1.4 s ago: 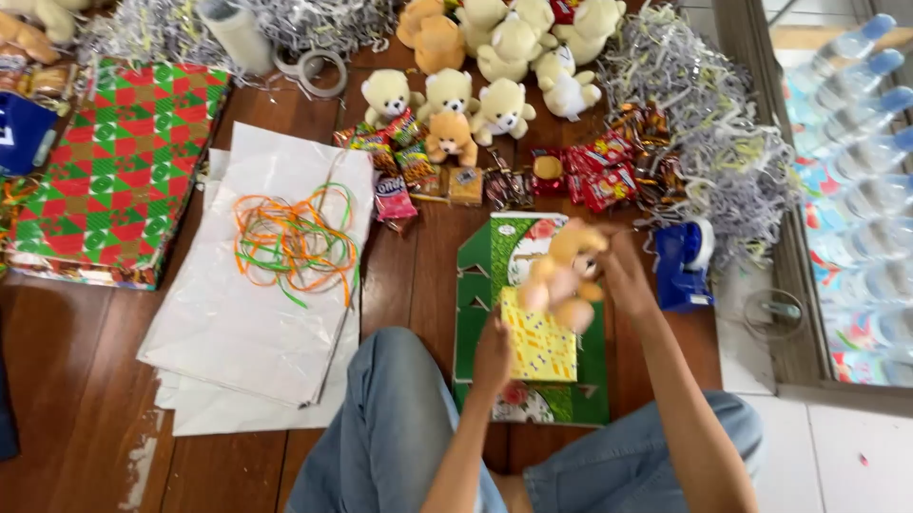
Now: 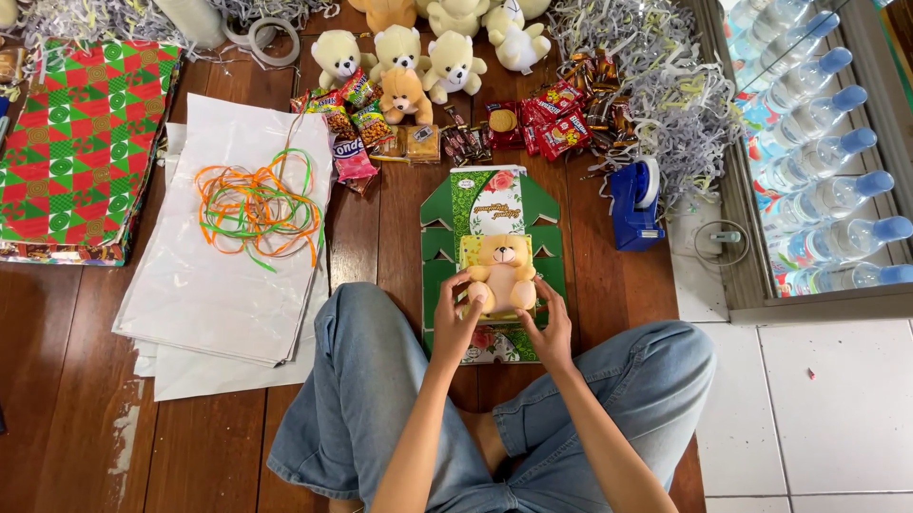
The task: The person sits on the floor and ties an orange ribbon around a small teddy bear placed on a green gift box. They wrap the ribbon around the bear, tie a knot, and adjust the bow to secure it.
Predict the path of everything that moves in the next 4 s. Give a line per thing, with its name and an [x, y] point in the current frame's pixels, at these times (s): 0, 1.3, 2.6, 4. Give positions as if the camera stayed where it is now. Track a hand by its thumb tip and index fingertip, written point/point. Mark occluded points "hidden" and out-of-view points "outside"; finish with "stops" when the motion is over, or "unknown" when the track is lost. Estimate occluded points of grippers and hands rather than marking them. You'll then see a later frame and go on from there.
left hand: [481, 297]/[469, 275] [488, 304]/[473, 281] [336, 233]/[326, 226] [454, 275]/[464, 256]
right hand: [519, 311]/[539, 279] [520, 307]/[534, 286] [546, 293]/[541, 274] [562, 298]/[556, 280]

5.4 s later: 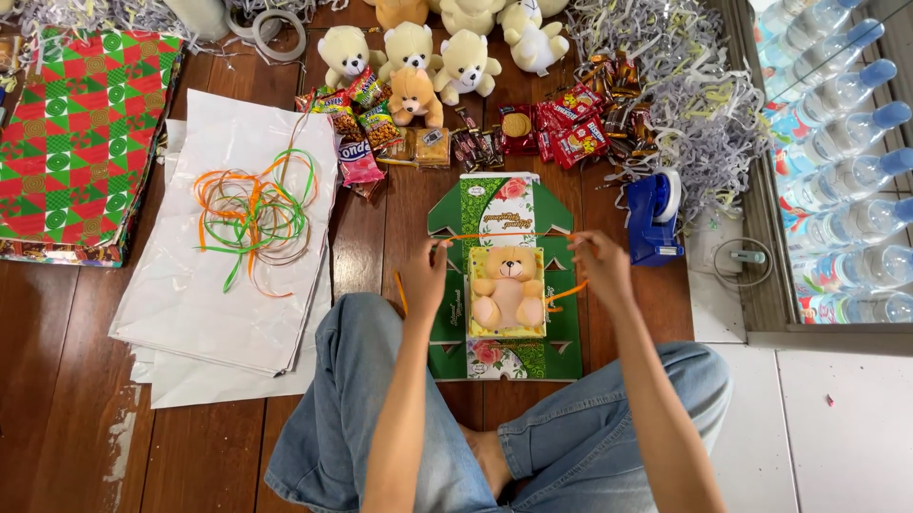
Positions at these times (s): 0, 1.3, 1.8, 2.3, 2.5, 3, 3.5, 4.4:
orange ribbon: [502, 235] [401, 297] [401, 298] [557, 303] [548, 301] [545, 295] stops
left hand: [443, 243]/[450, 247] [472, 251]/[479, 270] [488, 271]/[478, 289] [482, 277]/[466, 298] [474, 281]/[457, 308] [437, 295]/[441, 317] [383, 285]/[403, 273] [438, 283]/[443, 259]
right hand: [578, 239]/[572, 239] [554, 270]/[545, 276] [553, 278]/[547, 280] [590, 307]/[580, 318] [590, 302]/[582, 320] [610, 291]/[599, 311] [634, 295]/[622, 287] [599, 267]/[612, 231]

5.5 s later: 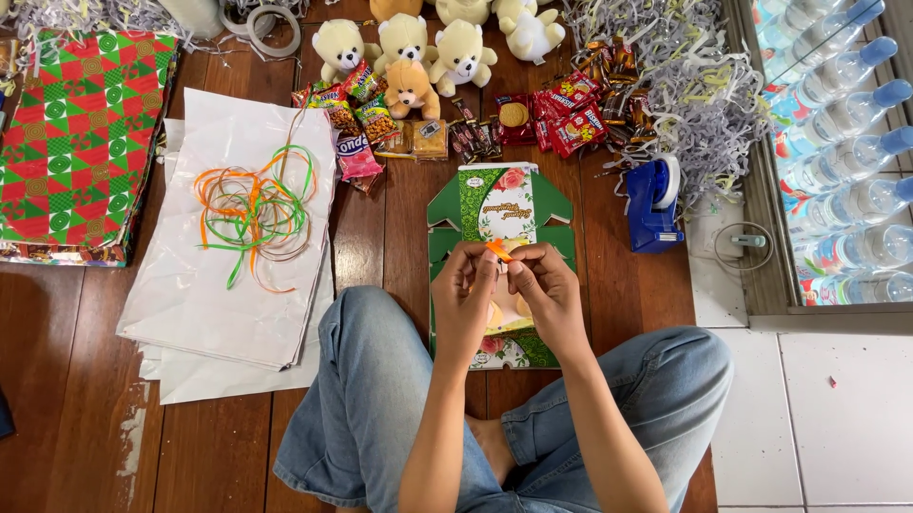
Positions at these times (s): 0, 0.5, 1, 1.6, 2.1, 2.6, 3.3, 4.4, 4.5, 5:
orange ribbon: [499, 251] [514, 261] [507, 265] [510, 266] [506, 282] [498, 282] [513, 280] [507, 286] stops
left hand: [490, 254]/[501, 259] [527, 284]/[526, 247] [506, 267]/[522, 244] [509, 276]/[518, 247] [489, 265]/[514, 263] [487, 263]/[508, 271] [489, 268]/[511, 273] [395, 305]/[416, 311] [388, 316]/[408, 321] [365, 307]/[385, 307]
right hand: [516, 261]/[507, 261] [515, 261]/[514, 261] [509, 267]/[502, 262] [517, 268]/[513, 265] [516, 301]/[517, 299] [506, 287]/[501, 290] [523, 281]/[520, 270] [618, 256]/[617, 252] [618, 257]/[619, 253] [632, 266]/[636, 264]

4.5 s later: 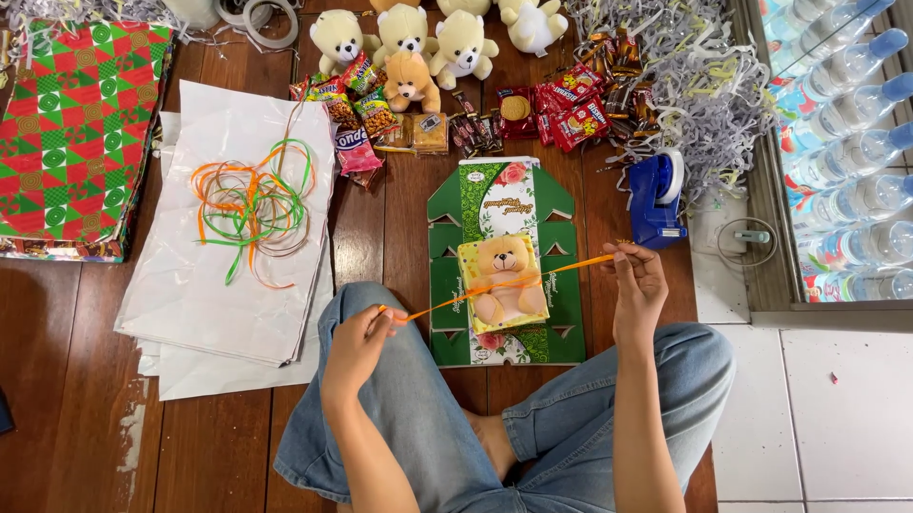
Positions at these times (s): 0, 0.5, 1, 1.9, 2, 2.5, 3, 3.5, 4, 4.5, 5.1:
tan teddy bear: [508, 281] [508, 281] [508, 281] [508, 281] [508, 281] [512, 320] [520, 325] [517, 317] [516, 313] stops
small yellow patterned box: [504, 284] [504, 284] [504, 284] [504, 284] [504, 284] [506, 314] [512, 312] [507, 304] stops
orange ribbon: [506, 282] [505, 288] [508, 299] [509, 316] stops
left hand: [386, 313]/[407, 317] [364, 303]/[384, 304] [362, 293]/[383, 293] [435, 290]/[439, 270] [460, 306]/[468, 293] [477, 304]/[478, 320] [488, 311]/[474, 332] [485, 316]/[471, 334] [493, 317]/[479, 329] [487, 318]/[482, 323] [496, 320]/[489, 320]
right hand: [620, 253]/[620, 249] [634, 262]/[637, 259] [645, 302]/[653, 300] [607, 303]/[603, 286] [576, 308]/[564, 295] [557, 321]/[550, 310] [555, 318]/[552, 303] [543, 311]/[546, 300] [541, 313]/[551, 324] [534, 307]/[536, 311] [532, 317]/[538, 315]

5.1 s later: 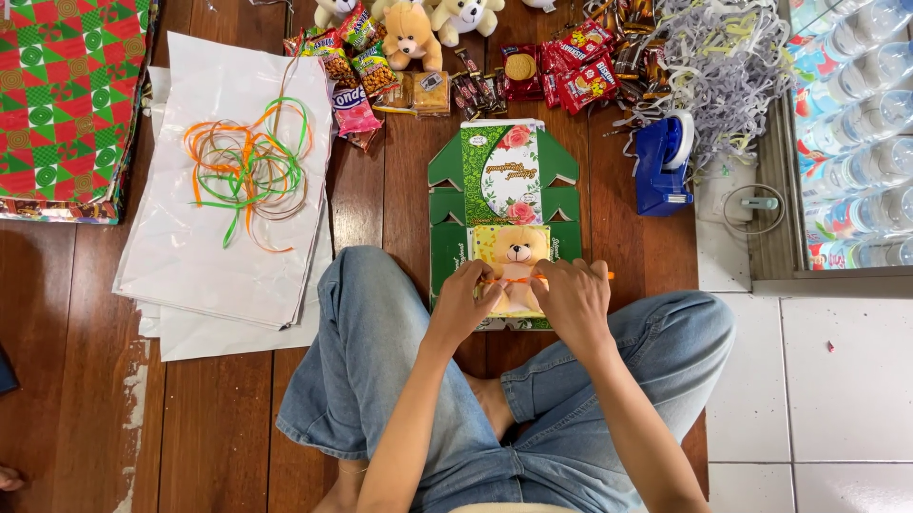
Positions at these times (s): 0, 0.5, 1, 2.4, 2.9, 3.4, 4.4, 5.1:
left hand: [498, 284]/[491, 284] [503, 285]/[492, 296] [496, 280]/[480, 298] [503, 281]/[495, 285] [506, 281]/[499, 281] [505, 265]/[501, 276] [501, 264]/[509, 264] [501, 269]/[513, 244]
right hand: [534, 282]/[541, 280] [521, 283]/[526, 289] [534, 283]/[536, 289] [529, 278]/[530, 282] [524, 256]/[518, 272] [514, 272]/[506, 283] [519, 273]/[510, 271] [518, 275]/[511, 269]

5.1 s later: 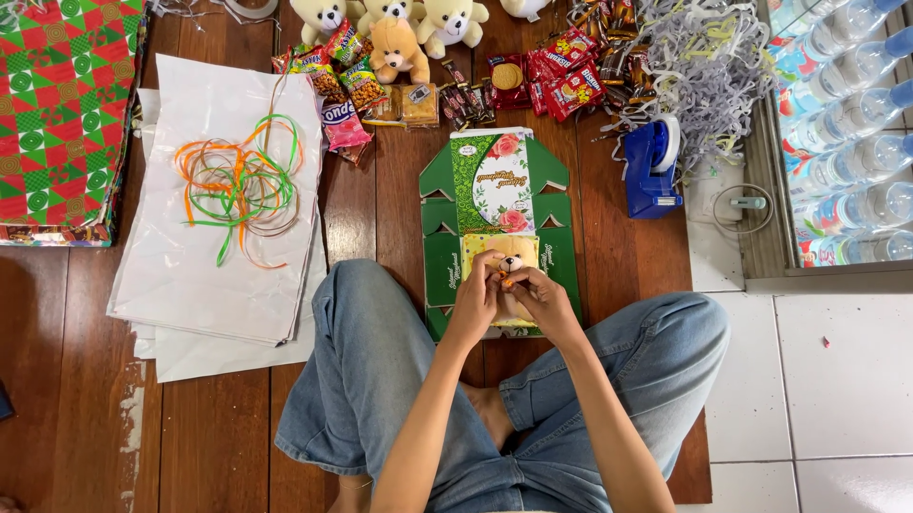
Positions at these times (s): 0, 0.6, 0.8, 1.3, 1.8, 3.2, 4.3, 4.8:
left hand: [494, 279]/[504, 255] [495, 278]/[505, 263] [496, 279]/[506, 266] [496, 278]/[504, 270] [497, 277]/[502, 271] [498, 283]/[501, 279] [488, 280]/[494, 276] [480, 272]/[491, 265]

